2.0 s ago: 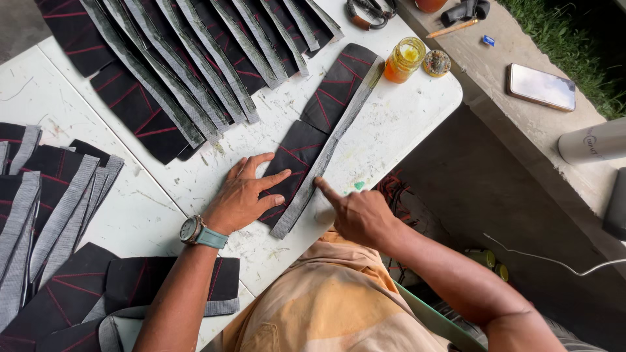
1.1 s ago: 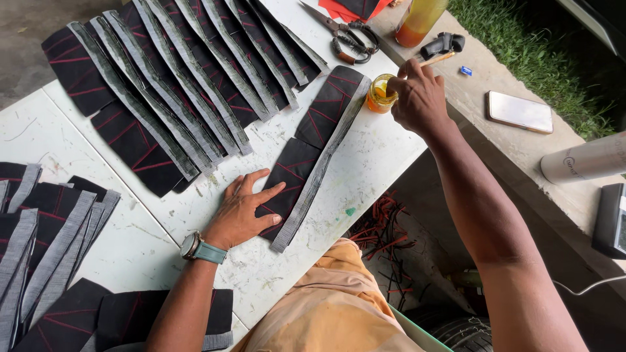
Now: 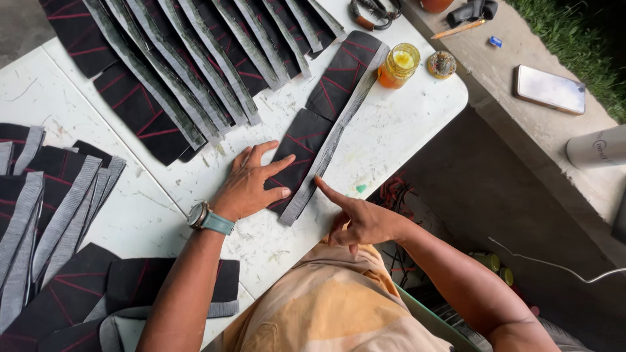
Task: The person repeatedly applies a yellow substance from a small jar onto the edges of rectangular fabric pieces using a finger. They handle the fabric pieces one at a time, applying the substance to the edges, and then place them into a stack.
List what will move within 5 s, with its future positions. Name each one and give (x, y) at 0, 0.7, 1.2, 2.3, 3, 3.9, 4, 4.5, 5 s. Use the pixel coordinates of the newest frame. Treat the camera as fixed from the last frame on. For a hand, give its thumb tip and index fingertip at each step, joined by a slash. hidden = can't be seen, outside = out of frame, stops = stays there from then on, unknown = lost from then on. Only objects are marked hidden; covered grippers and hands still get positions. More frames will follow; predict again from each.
black fabric strip with red stitching and grey edge: (328, 125) (326, 130) (323, 140) (324, 128) (325, 128) (329, 132) (325, 139) (133, 69) outside
left hand: (287, 194)/(292, 159) (288, 196)/(293, 161) (282, 205)/(287, 173) (283, 198)/(288, 163) (286, 196)/(290, 162) (287, 190)/(268, 165) (293, 190)/(277, 161) outside outside
right hand: (340, 244)/(322, 182) (319, 251)/(290, 205) (410, 111)/(407, 76) (438, 107)/(405, 93) (327, 253)/(291, 207) (331, 229)/(306, 202) (328, 233)/(316, 191) (522, 255)/(513, 177) (378, 206)/(405, 154)

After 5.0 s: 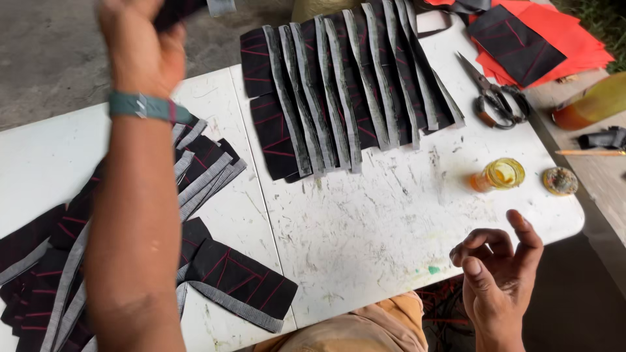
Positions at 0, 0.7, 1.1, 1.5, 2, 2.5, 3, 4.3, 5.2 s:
black fabric strip with red stitching and grey edge: (191, 8) (260, 87) (262, 97) stops
black fabric strip with red stitching and grey edge: (154, 202) (154, 202) (154, 202) (114, 218) (119, 157) (382, 221) (394, 207) (399, 214) (400, 214)
left hand: outside (255, 135)/(241, 123) (239, 140)/(228, 139) (154, 180)/(145, 167) (111, 179)/(112, 183) (425, 219)/(414, 221) (410, 223)/(419, 198) (398, 216)/(409, 194) (400, 215)/(409, 194)
right hand: (466, 261)/(508, 221) (425, 242)/(452, 212) (422, 237)/(447, 210) (415, 242)/(434, 212) (490, 217)/(532, 190) (508, 163)/(516, 139) (540, 148)/(498, 137) (475, 238)/(466, 180) (465, 232)/(453, 191)

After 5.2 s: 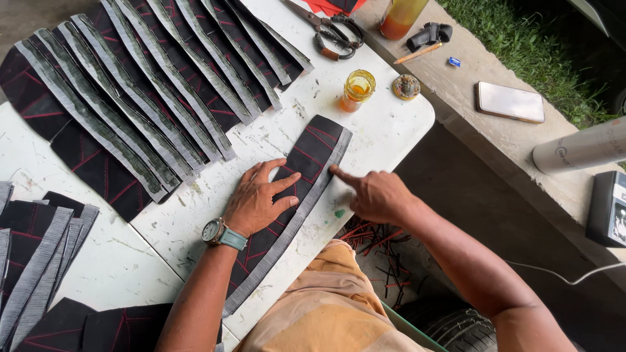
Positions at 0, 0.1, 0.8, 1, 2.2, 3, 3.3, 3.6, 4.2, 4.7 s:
black fabric strip with red stitching and grey edge: (288, 207) (287, 208) (288, 209) (289, 208) (282, 201) (285, 193) (285, 190) (284, 197) (288, 176) (290, 168)
left hand: (297, 200)/(298, 176) (297, 201)/(298, 176) (295, 201)/(298, 176) (296, 200)/(299, 175) (268, 208)/(270, 182) (277, 216)/(282, 188) (276, 216)/(281, 188) (272, 222)/(274, 194) (270, 197)/(267, 172) (263, 225)/(267, 193)
right hand: (357, 191)/(334, 157) (361, 184)/(342, 154) (362, 175)/(343, 156) (355, 178)/(334, 155) (405, 105)/(367, 98) (339, 226)/(312, 172) (341, 224)/(304, 181) (349, 178)/(338, 151) (394, 106)/(364, 96) (342, 224)/(311, 168)

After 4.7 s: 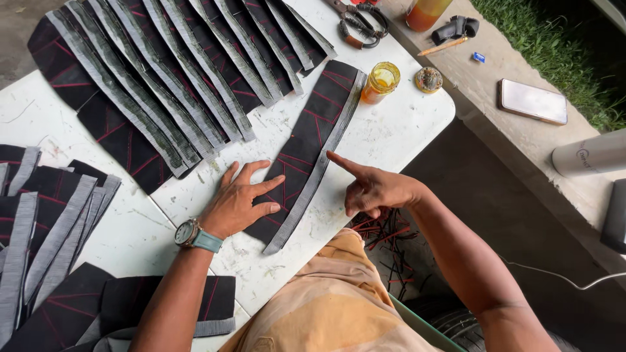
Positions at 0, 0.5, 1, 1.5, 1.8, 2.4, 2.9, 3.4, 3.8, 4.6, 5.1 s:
black fabric strip with red stitching and grey edge: (307, 156) (305, 158) (306, 157) (305, 154) (304, 152) (305, 144) (308, 145) (307, 148) (308, 148) (314, 145) (314, 147)
left hand: (278, 211)/(283, 180) (279, 211)/(284, 180) (279, 210)/(284, 179) (280, 205)/(283, 175) (281, 205)/(284, 175) (282, 208)/(285, 172) (283, 206)/(286, 170) (283, 206)/(285, 171) (283, 208)/(286, 172) (286, 202)/(265, 167) (289, 199)/(276, 170)
right hand: (357, 214)/(329, 157) (351, 214)/(325, 164) (343, 217)/(324, 165) (377, 130)/(380, 116) (389, 104)/(386, 92) (385, 146)/(371, 100) (329, 263)/(302, 201) (315, 262)/(290, 221) (327, 233)/(302, 202) (349, 196)/(321, 166) (351, 156)/(339, 122)

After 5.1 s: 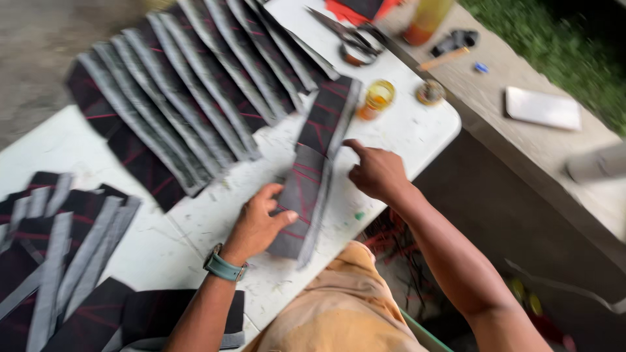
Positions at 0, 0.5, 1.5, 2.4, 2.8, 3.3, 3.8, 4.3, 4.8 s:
black fabric strip with red stitching and grey edge: (315, 164) (31, 101) (119, 133) (105, 130) stops
black fabric strip with red stitching and grey edge: hidden hidden outside (91, 272) (269, 239) (305, 210) (297, 200) stops
fabric strip with orange backing: hidden hidden hidden (43, 278) (135, 281) stops
left hand: (296, 213)/(284, 185) outside (135, 178)/(110, 175) (67, 227)/(57, 214) (342, 216)/(335, 193) (347, 164)/(347, 144) (333, 184)/(327, 159) (321, 175)/(327, 158) (315, 175)/(325, 157)
right hand: (357, 170)/(344, 138) (360, 178)/(377, 139) (353, 185)/(364, 148) (395, 138)/(388, 116) (403, 129)/(390, 106) (418, 198)/(402, 142) (397, 166)/(377, 126) (375, 158)/(359, 126) (357, 209)/(343, 154)

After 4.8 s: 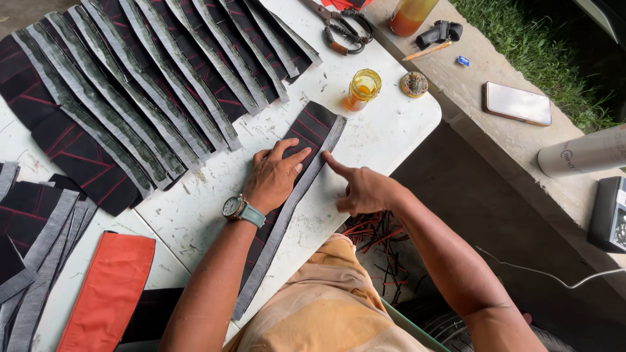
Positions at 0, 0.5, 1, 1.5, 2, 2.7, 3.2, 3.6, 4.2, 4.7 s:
black fabric strip with red stitching and grey edge: (281, 200) (277, 202) (278, 198) (276, 199) (274, 196) (284, 163) (284, 167) (277, 170) (281, 166) (283, 157)
left hand: (299, 168)/(309, 150) (298, 167)/(307, 149) (296, 167)/(306, 148) (297, 167)/(306, 149) (296, 159)/(300, 139) (258, 190)/(264, 172) (248, 226)/(258, 201) (247, 227)/(257, 201) (251, 216)/(259, 193) (250, 214)/(259, 189)
right hand: (342, 204)/(328, 147) (345, 196)/(320, 158) (364, 146)/(343, 114) (336, 202)/(314, 172) (379, 132)/(375, 104) (419, 109)/(388, 94) (330, 213)/(302, 168) (307, 279)/(280, 223) (387, 105)/(384, 88) (352, 150)/(344, 133)

